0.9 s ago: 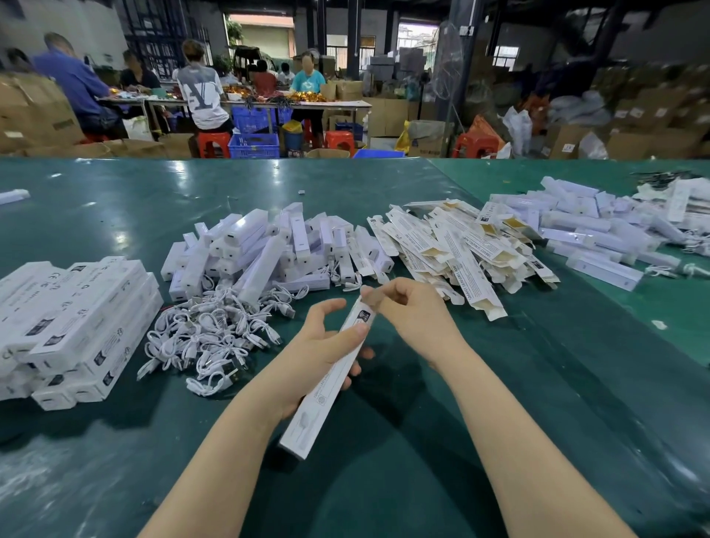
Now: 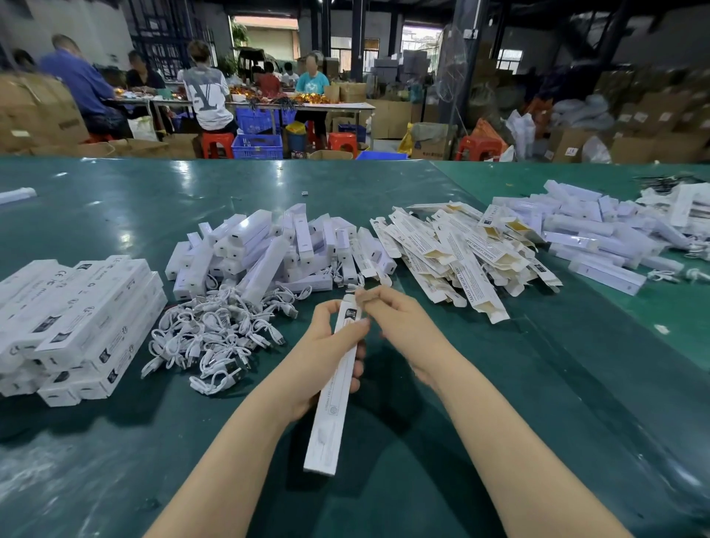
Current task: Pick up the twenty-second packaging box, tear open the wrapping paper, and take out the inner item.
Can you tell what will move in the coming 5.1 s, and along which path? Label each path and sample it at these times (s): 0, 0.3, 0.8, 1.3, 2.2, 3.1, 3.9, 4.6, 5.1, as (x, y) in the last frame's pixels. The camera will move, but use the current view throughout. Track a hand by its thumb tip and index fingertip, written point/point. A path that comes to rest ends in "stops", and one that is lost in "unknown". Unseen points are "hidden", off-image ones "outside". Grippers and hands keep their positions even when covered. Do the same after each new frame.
long white packaging box: (336, 384) (335, 378) (338, 384) (337, 386) (330, 401) (342, 364) (348, 347) (344, 344) (343, 357)
left hand: (368, 321)/(359, 310) (368, 316)/(343, 291) (377, 327)/(353, 292) (377, 332)/(350, 294) (386, 354)/(366, 313) (371, 332)/(383, 332) (379, 326)/(384, 301) (376, 324)/(386, 295) (377, 334)/(392, 312)
right hand: (357, 297)/(349, 303) (356, 285)/(347, 290) (357, 298)/(351, 305) (354, 302)/(346, 307) (359, 306)/(348, 319) (379, 294)/(374, 297) (387, 273)/(379, 272) (379, 269)/(385, 272) (392, 285)/(385, 283)

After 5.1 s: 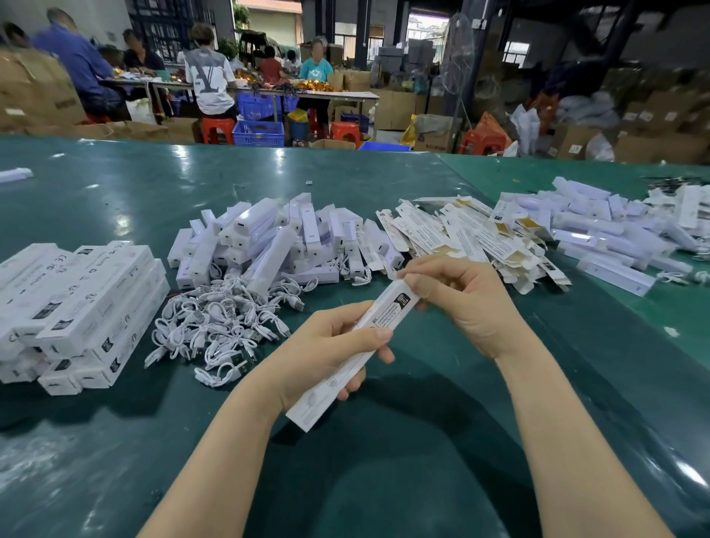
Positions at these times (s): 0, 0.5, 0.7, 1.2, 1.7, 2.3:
long white packaging box: (355, 353) (350, 348) (351, 345) (379, 304) (405, 283) (254, 259)
left hand: (391, 330)/(406, 308) (384, 311)/(394, 298) (374, 294)/(389, 307) (326, 273)/(359, 299) (334, 282)/(348, 290) (249, 278)/(227, 239)
right hand: (407, 279)/(399, 277) (381, 274)/(379, 268) (380, 277)/(376, 276) (414, 273)/(416, 272) (438, 248)/(451, 240) (309, 253)/(308, 247)

